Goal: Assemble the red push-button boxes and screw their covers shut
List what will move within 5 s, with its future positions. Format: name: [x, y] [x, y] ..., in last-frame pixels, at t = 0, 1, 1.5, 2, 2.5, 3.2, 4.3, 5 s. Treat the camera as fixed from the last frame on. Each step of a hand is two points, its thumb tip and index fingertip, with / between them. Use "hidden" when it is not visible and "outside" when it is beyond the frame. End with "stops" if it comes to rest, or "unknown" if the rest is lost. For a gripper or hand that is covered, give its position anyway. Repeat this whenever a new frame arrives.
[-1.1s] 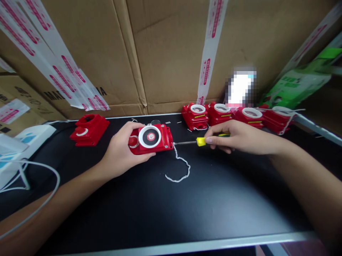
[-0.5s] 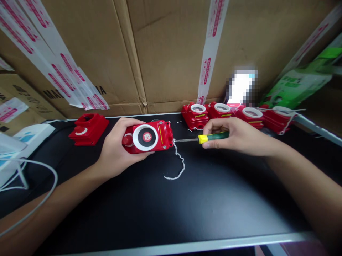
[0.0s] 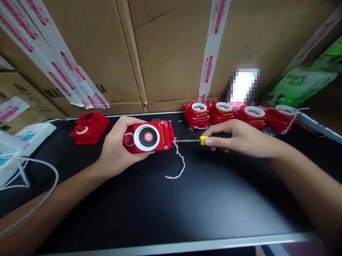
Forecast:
left hand: [153, 147]/[145, 124] [154, 148]/[147, 126] [153, 149]/[146, 126] [154, 149]/[146, 126] [155, 152]/[149, 128] [154, 149]/[147, 126] [155, 152]/[151, 129] [155, 154]/[149, 129]
right hand: [201, 146]/[202, 146] [200, 155]/[201, 141] [199, 146]/[200, 147] [200, 149]/[203, 142] [200, 153]/[206, 141] [198, 150]/[203, 143] [198, 156]/[205, 146] [200, 155]/[205, 143]

